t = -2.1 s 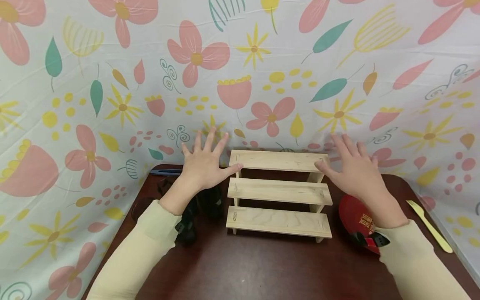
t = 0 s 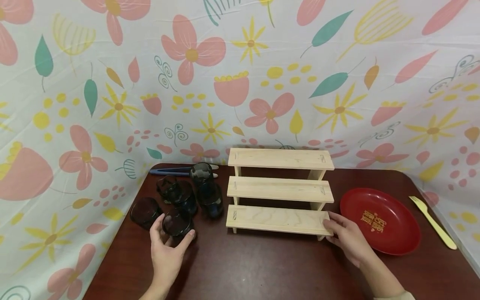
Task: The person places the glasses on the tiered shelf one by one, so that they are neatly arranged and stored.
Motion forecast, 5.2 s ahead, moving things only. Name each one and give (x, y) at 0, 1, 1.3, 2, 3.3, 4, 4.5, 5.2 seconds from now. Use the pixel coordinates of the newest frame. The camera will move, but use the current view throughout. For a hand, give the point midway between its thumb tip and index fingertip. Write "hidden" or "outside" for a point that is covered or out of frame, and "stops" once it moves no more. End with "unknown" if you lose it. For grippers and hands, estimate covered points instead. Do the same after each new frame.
blue tinted tumbler: (179, 228) (179, 229) (176, 224) (196, 185) (317, 140) stops
left hand: (186, 221) (188, 224) (186, 220) (204, 181) (327, 130) (327, 130) (308, 127) (197, 165)

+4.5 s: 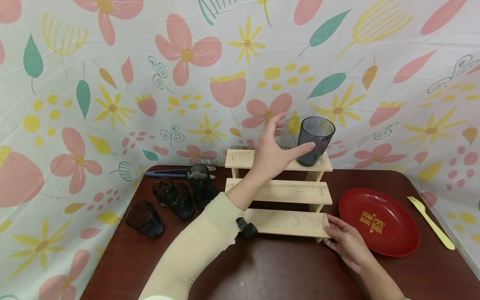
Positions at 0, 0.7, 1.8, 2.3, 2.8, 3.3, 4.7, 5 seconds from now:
blue tinted tumbler: (145, 219) (145, 219) (145, 220) (143, 219) (132, 211) (134, 191) (243, 143) (256, 140)
left hand: (306, 128) (193, 168) (151, 215) (149, 216) (139, 208) (141, 187) (252, 137) (265, 134)

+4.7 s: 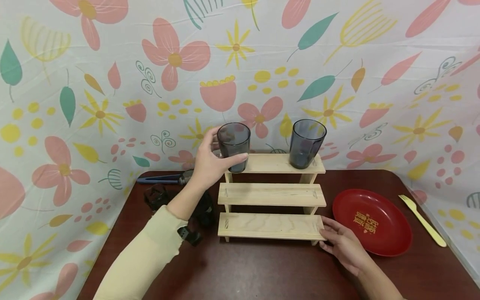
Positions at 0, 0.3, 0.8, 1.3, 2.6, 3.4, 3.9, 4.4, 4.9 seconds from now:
blue tinted tumbler: (235, 147) (249, 143) stops
smoky gray tumbler: (172, 210) (172, 210) (172, 210) (172, 210) (172, 210) (172, 210) (171, 208) (169, 210) (160, 208)
left hand: (244, 141) (257, 137) (260, 137) (258, 137) (201, 156) (170, 197) (178, 203) (178, 205) (169, 203)

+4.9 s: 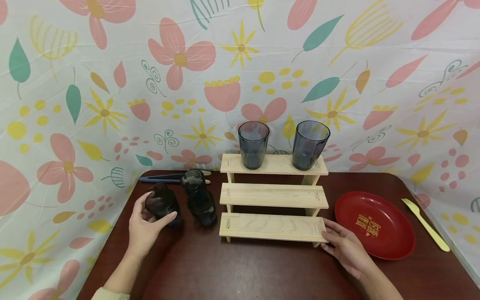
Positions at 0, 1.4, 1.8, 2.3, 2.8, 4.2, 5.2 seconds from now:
smoky gray tumbler: (163, 207) (199, 184) (247, 184) (293, 185) (307, 180) stops
left hand: (171, 202) (210, 181) (257, 179) (305, 180) (319, 175) (278, 182) (164, 191)

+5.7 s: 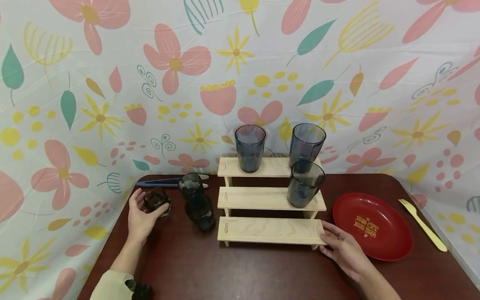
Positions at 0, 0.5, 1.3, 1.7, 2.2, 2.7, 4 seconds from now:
short twisted smoky glass: (157, 203) (157, 203) (150, 200) (158, 194) (191, 192) (229, 190) (251, 189)
left hand: (160, 196) (164, 200) (157, 195) (165, 190) (201, 190) (240, 189) (262, 188)

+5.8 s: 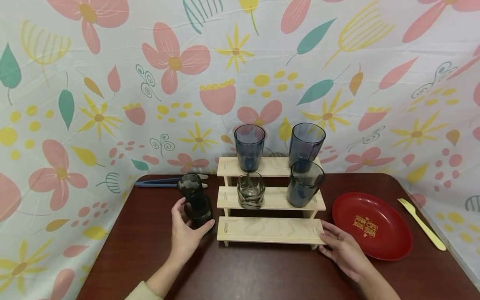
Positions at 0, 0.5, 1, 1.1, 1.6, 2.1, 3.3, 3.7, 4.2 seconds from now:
smoky gray tumbler: (199, 212) (199, 212) (196, 212) (195, 212) (198, 213) (235, 222) (305, 224) stops
left hand: (207, 209) (208, 211) (207, 211) (205, 211) (208, 213) (245, 220) (315, 221) (310, 222) (287, 230)

